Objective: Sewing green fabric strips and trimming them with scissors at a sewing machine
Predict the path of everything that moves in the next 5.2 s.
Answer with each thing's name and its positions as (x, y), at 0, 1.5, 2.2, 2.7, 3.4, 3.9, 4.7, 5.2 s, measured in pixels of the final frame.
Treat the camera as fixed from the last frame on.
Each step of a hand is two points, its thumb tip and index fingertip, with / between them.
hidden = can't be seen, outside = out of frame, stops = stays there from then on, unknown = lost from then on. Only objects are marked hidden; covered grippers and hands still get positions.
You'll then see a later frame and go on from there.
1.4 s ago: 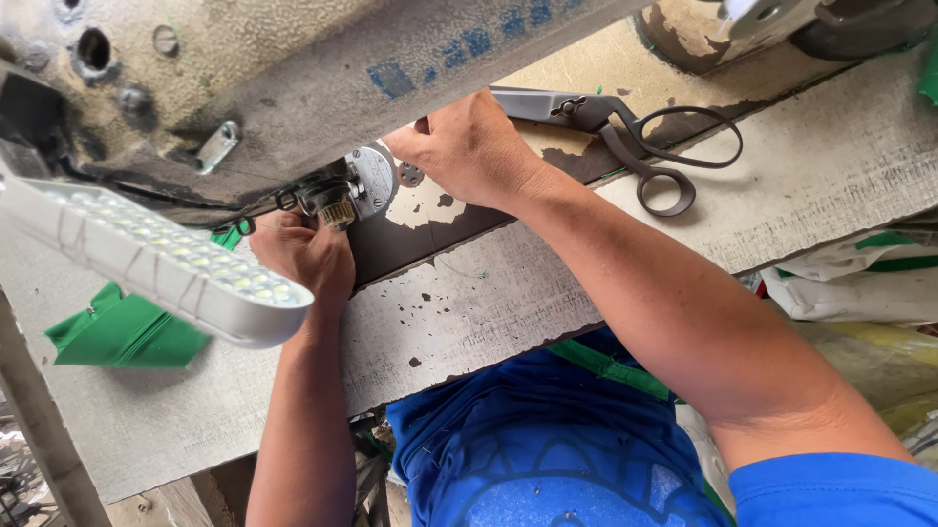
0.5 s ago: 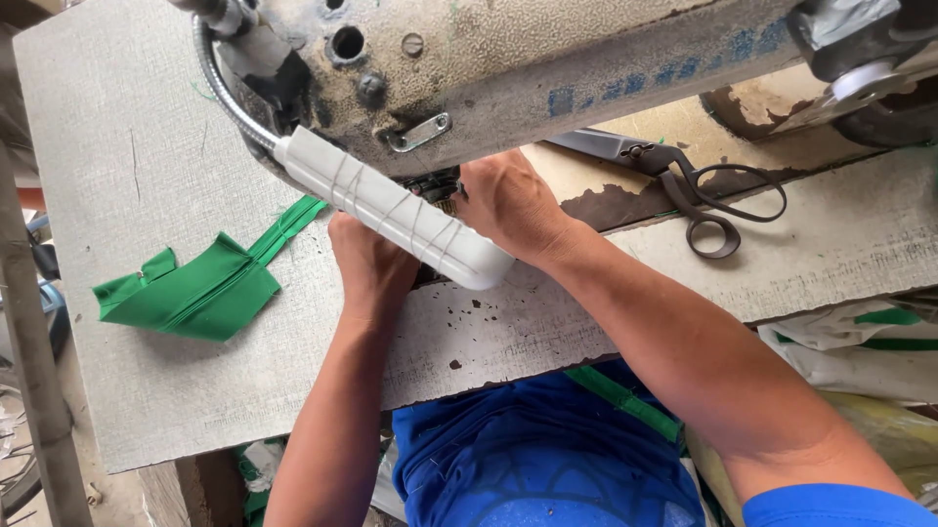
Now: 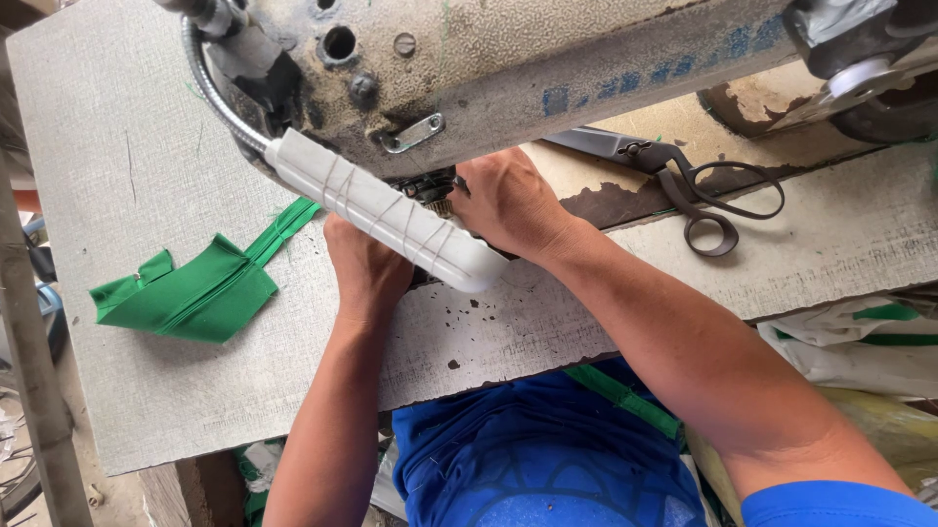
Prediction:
green zippered fabric panel: (195, 293) (195, 293) (195, 293) (195, 293) (195, 293) (195, 293) (265, 253) (265, 248)
left hand: (406, 199)/(396, 223) (405, 204)/(392, 237) (409, 193)/(396, 232) (413, 196)/(410, 212) (414, 237)/(425, 218) (344, 224)/(349, 223) (400, 237)/(410, 238) (401, 234)/(410, 234)
right hand: (446, 179)/(478, 201) (466, 190)/(483, 197) (452, 222)/(492, 204) (427, 203)/(464, 208) (514, 242)/(523, 244) (603, 85)/(619, 93) (435, 259)/(423, 243) (437, 259)/(424, 228)

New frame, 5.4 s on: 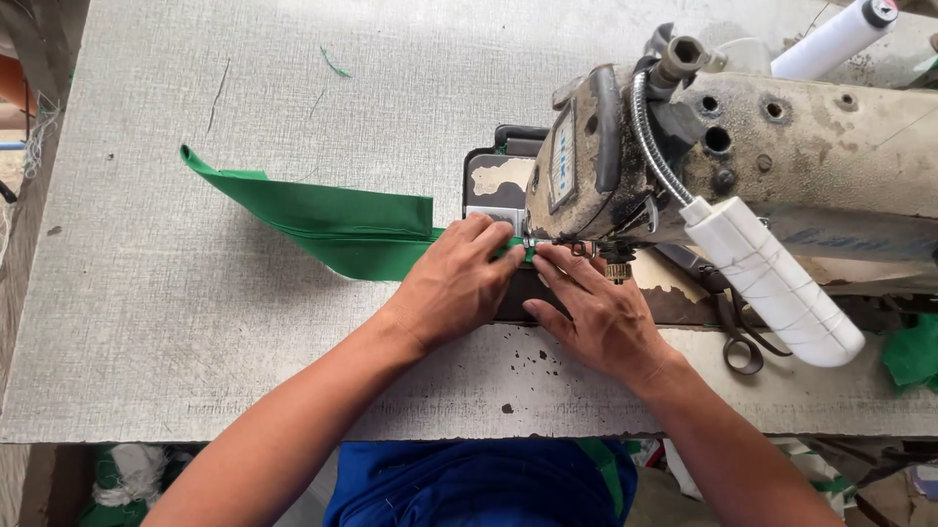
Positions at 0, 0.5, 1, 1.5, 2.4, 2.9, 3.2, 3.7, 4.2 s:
large black scissors: (718, 287) (718, 287) (718, 287) (718, 287) (718, 287) (713, 285) (711, 274) (589, 360) (515, 297)
green zippered fabric panel: (344, 230) (342, 229) (338, 229) (333, 227) (338, 220) (339, 210) (341, 219) (259, 233) (239, 232)
left hand: (512, 263)/(514, 260) (512, 263)/(514, 256) (507, 270)/(515, 265) (507, 269)/(516, 264) (508, 259)/(515, 236) (513, 218)/(517, 211) (499, 202)/(507, 194) (407, 198)/(421, 191) (404, 190)/(411, 183)
right hand: (531, 301)/(535, 263) (528, 301)/(532, 260) (531, 300)/(533, 262) (535, 287)/(532, 260) (552, 262)/(541, 238) (665, 278)/(689, 244) (657, 259)/(671, 231) (538, 340)/(528, 337) (451, 251)/(483, 269)

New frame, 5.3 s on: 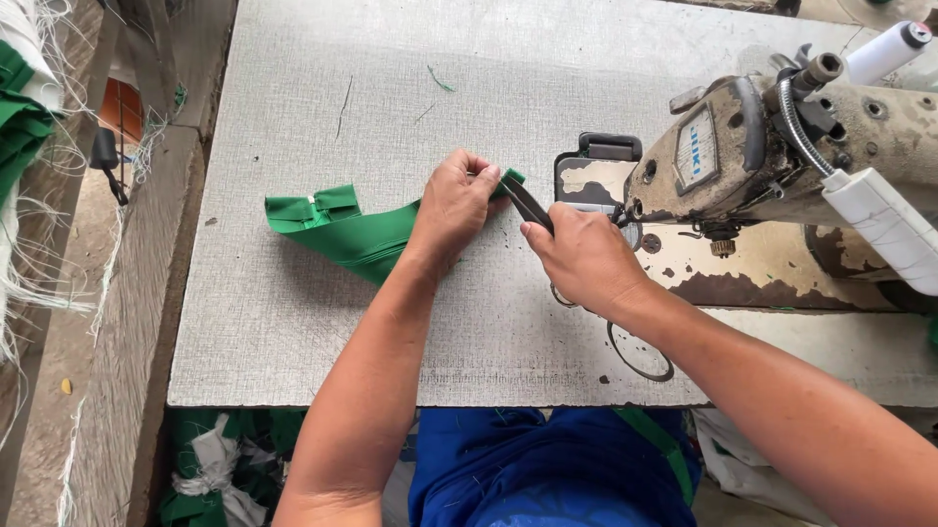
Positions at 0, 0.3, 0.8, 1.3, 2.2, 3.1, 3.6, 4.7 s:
large black scissors: (575, 266) (580, 264) (710, 334) (619, 283) (627, 301) (673, 360) (615, 362) (620, 353)
green zippered fabric panel: (359, 239) (365, 238) (374, 232) (394, 232) (407, 233) (391, 264) stops
left hand: (497, 166)/(498, 172) (509, 171)/(507, 183) (476, 153)/(478, 167) (523, 188)/(521, 203) (548, 199)/(534, 217) (522, 411)/(517, 403) (516, 411)/(512, 399) (505, 349)/(490, 350)
right hand: (529, 224)/(557, 242) (530, 229)/(553, 249) (652, 312)/(668, 325) (561, 263)/(590, 269) (569, 274)/(593, 285) (603, 339)/(620, 357) (545, 362)/(569, 358) (549, 353)/(573, 351)

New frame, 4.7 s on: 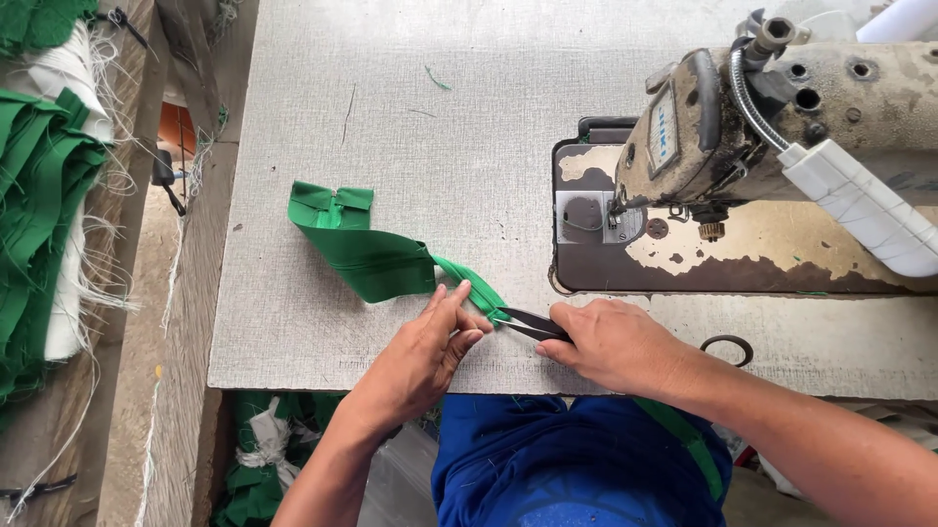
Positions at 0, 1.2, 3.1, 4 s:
large black scissors: (608, 340) (604, 338) (798, 262) (798, 255)
green zippered fabric panel: (375, 261) (380, 256) (389, 274) (515, 427)
left hand: (487, 336)/(476, 338) (481, 342)/(489, 347) (388, 297)/(398, 291) (561, 386)/(555, 379)
right hand: (544, 341)/(571, 338) (532, 339)/(564, 335) (717, 219)/(740, 221) (599, 323)/(605, 365)

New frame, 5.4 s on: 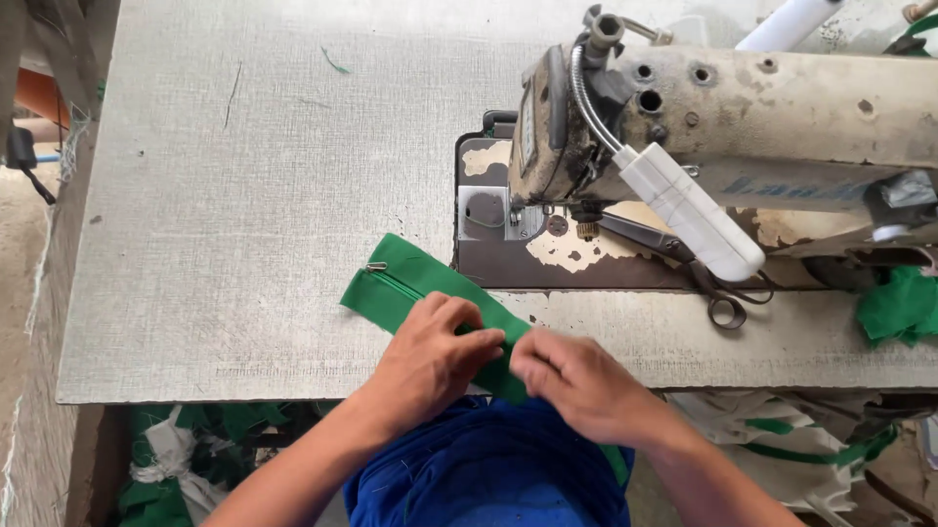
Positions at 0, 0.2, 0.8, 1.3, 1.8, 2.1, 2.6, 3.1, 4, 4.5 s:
large black scissors: (689, 258) (689, 258) (604, 348) (592, 347) (621, 368) (622, 359) (657, 430) (624, 436) (626, 398) (676, 257)
green zippered fabric panel: (437, 315) (452, 315) (448, 320) (447, 319) (449, 313) (454, 297) (467, 294) (467, 294) (467, 294) (539, 436)
left hand: (499, 348)/(501, 336) (479, 353)/(486, 346) (466, 377)/(478, 365) (463, 374)/(473, 365) (462, 389)/(472, 385) (482, 492)/(486, 494) (496, 497)/(492, 493) (504, 521)/(502, 521) (391, 247)/(383, 200) (493, 407)/(494, 399)
right hand: (521, 361)/(522, 374) (586, 289)/(596, 263) (536, 363)/(570, 353) (526, 357)/(559, 349) (542, 368)/(579, 361) (536, 359)/(573, 352) (571, 427)/(614, 422) (547, 411)/(581, 416) (537, 395)/(574, 387) (638, 224)/(613, 201)

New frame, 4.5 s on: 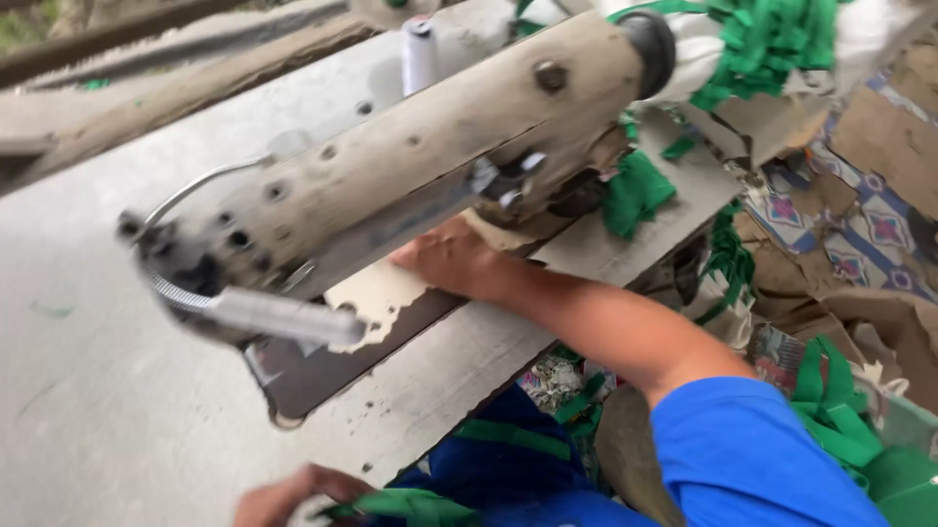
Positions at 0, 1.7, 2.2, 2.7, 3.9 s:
green zippered fabric panel: (403, 508) (827, 22) outside hidden hidden
left hand: (361, 507)/(357, 500) (586, 328)/(568, 284) (588, 328)/(569, 283) (591, 327)/(577, 271) (582, 346)/(567, 311)
right hand: (423, 259)/(398, 250) (784, 2)/outside unknown

